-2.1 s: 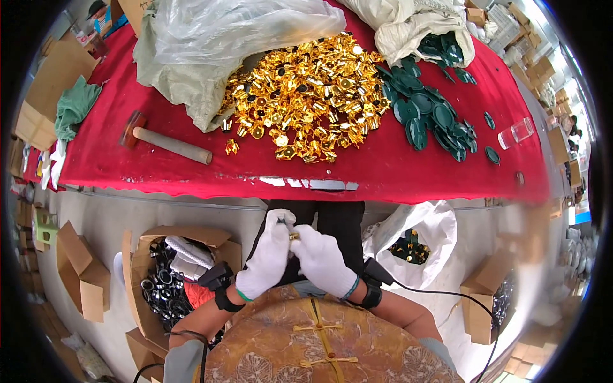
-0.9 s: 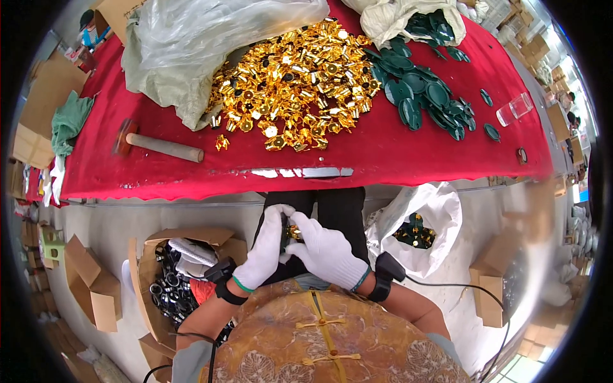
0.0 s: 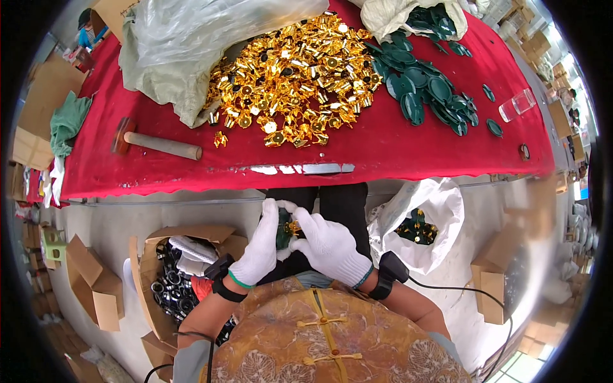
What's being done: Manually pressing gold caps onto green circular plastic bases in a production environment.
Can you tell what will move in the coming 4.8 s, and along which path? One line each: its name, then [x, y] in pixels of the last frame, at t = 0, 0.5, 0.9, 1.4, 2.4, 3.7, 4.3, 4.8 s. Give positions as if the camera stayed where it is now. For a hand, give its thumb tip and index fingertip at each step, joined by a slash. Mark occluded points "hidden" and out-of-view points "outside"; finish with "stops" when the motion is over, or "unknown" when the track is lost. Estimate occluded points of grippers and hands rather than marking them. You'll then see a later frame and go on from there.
left hand: [267, 199]/[295, 210] [308, 234]/[294, 218] [272, 202]/[296, 208] [330, 241]/[315, 218] [310, 251]/[305, 232] [294, 213]/[299, 200] [271, 243]/[269, 237] [200, 282]/[202, 285]
right hand: [293, 242]/[300, 218] [295, 237]/[297, 241] [294, 240]/[296, 222] [313, 239]/[306, 242] [301, 258]/[293, 258] [292, 229]/[298, 227] [273, 258]/[270, 245] [230, 226]/[231, 221]

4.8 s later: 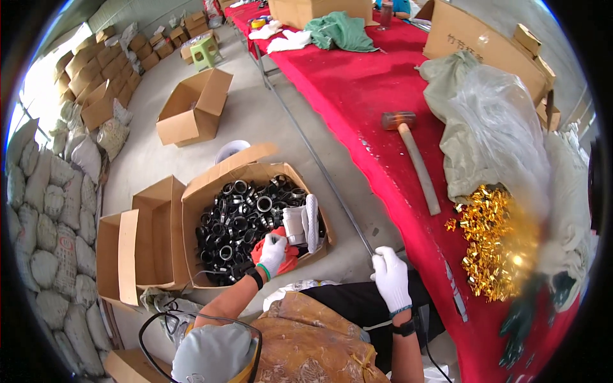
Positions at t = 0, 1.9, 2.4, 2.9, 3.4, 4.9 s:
black and silver ring with handle: hidden [264, 231] [310, 193] hidden hidden hidden
left hand: [284, 237]/[280, 239] [261, 219]/[260, 219] [257, 198]/[277, 185] [382, 183]/[408, 191] [393, 246]/[400, 265] [418, 342]/[423, 326]
right hand: [375, 258]/[377, 255] [372, 260]/[378, 260] [366, 257]/[373, 259] [356, 247]/[361, 250] [409, 261]/[408, 260] [408, 326]/[396, 331]

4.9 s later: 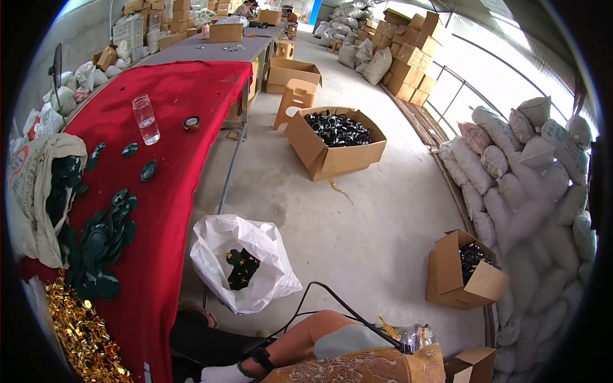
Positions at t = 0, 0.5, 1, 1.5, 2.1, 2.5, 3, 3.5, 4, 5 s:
left hand: outside/[190, 380] outside [223, 360]/[224, 354] outside outside outside/[192, 382] outside outside outside outside
right hand: outside outside outside outside outside outside outside outside/[222, 382] outside outside

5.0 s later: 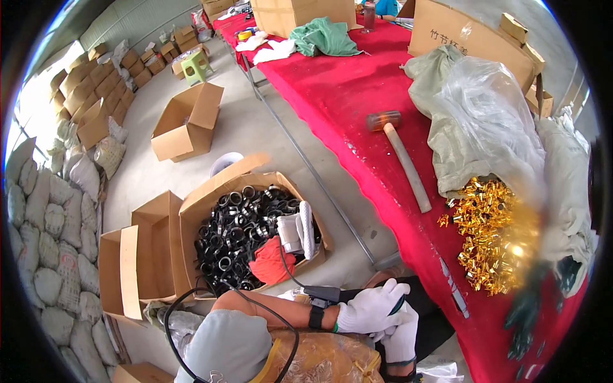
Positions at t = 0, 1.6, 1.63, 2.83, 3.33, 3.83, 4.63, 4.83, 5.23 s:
gold cap: hidden hidden hidden [393, 305] [397, 297] [400, 289] [402, 300] [396, 307] [398, 304]
green round plastic base: [397, 305] [378, 311] [378, 311] [384, 303] [390, 294] [396, 285] [404, 292] [395, 300] [395, 305]
left hand: [404, 316]/[405, 290] [392, 285]/[388, 310] [393, 285]/[387, 312] [399, 276]/[394, 305] [402, 275]/[407, 293] [410, 257]/[412, 273] [409, 301]/[413, 285] [395, 313]/[413, 288] [378, 328]/[417, 295]
right hand: [397, 308]/[389, 302] [380, 318]/[388, 296] [380, 319]/[388, 299] [389, 310]/[399, 294] [398, 287]/[401, 286] [404, 286]/[409, 282] [401, 304]/[399, 300] [406, 302]/[394, 313] [395, 314]/[396, 306]

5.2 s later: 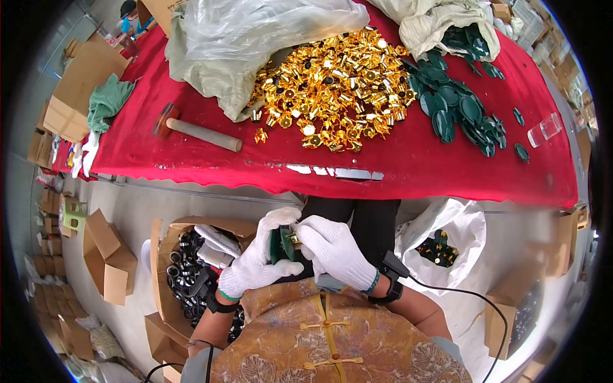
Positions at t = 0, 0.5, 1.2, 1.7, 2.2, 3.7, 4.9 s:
gold cap: [294, 237] [294, 237] [298, 272] [299, 263] hidden hidden hidden
green round plastic base: [286, 243] [281, 241] [287, 276] [288, 269] [291, 264] [293, 261] hidden
green round plastic base: [275, 246] [273, 244] [280, 278] [282, 270] hidden hidden [319, 236]
left hand: [301, 271]/[293, 217] [304, 273]/[286, 214] [306, 303]/[298, 255] [308, 295]/[299, 251] [283, 238]/[307, 261] [288, 233]/[297, 272] [301, 208]/[336, 215]
right hand: [300, 247]/[297, 239] [295, 245]/[297, 221] [295, 285]/[294, 268] [296, 268]/[301, 279] [315, 265]/[301, 243] [299, 268]/[301, 248] [421, 212]/[432, 194]

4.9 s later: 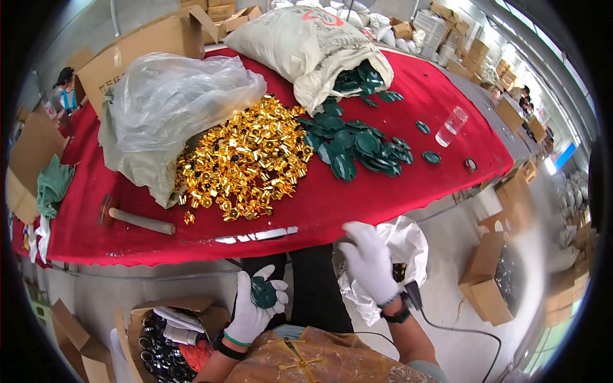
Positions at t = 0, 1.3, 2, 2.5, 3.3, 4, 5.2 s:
green round plastic base: [262, 292] [267, 295] [262, 276] [261, 286] [257, 289] [258, 289] [261, 296]
handful of green round plastic bases: [343, 169] [347, 165] [268, 283] [260, 273] [260, 281] [267, 284] [275, 280]
left hand: [239, 272]/[272, 271] [248, 275]/[273, 279] [262, 267]/[268, 251] [250, 267]/[270, 251] [252, 274]/[268, 259] [259, 282]/[271, 262] [282, 300]/[265, 282]
right hand: [343, 246]/[348, 228] [341, 176]/[353, 166] [276, 282]/[277, 267] [281, 287]/[270, 262] [276, 304]/[269, 273] [284, 301]/[279, 277] [289, 294]/[284, 286]

